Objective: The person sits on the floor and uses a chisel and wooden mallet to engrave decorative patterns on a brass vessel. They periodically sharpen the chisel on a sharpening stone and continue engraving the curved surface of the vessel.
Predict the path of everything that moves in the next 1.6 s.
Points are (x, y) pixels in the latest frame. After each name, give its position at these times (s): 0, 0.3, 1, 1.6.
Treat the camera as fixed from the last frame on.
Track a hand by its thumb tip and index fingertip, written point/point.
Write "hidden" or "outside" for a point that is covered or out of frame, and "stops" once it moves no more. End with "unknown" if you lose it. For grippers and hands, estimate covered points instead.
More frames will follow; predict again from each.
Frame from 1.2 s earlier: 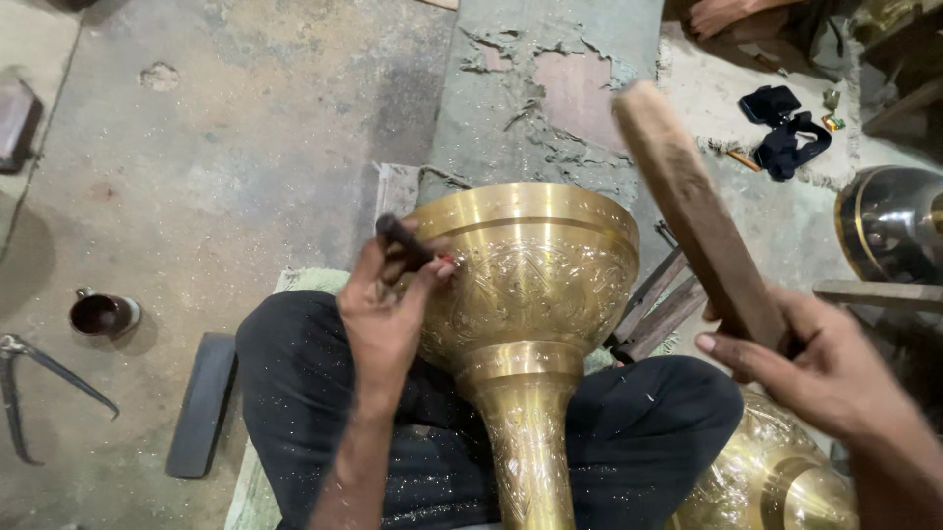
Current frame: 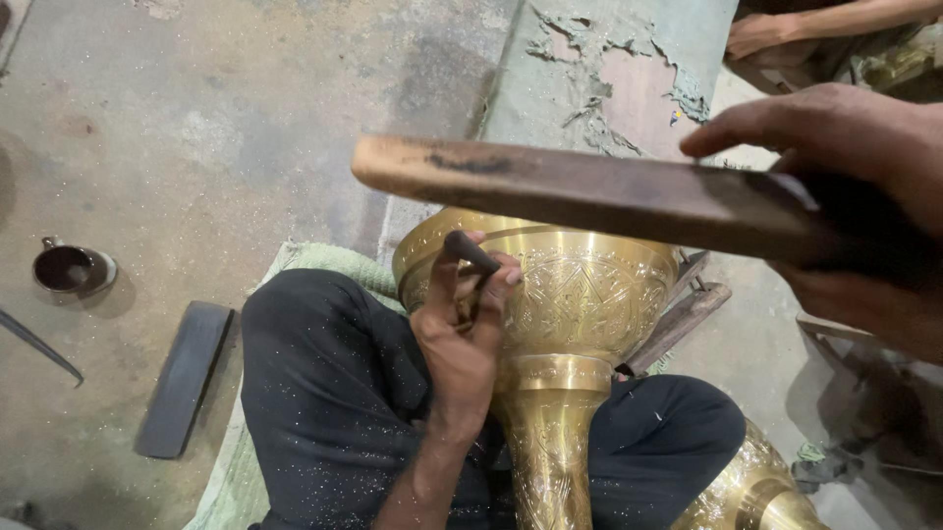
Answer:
flat wooden mallet stick: (611, 196) (573, 207) (547, 208) (523, 224)
left hand: (501, 272)/(481, 237) (503, 268)/(494, 259) (502, 275)/(482, 249) (506, 275)/(487, 258)
right hand: (772, 255)/(703, 144) (734, 250)/(632, 135) (658, 228)/(592, 162) (622, 225)/(544, 162)

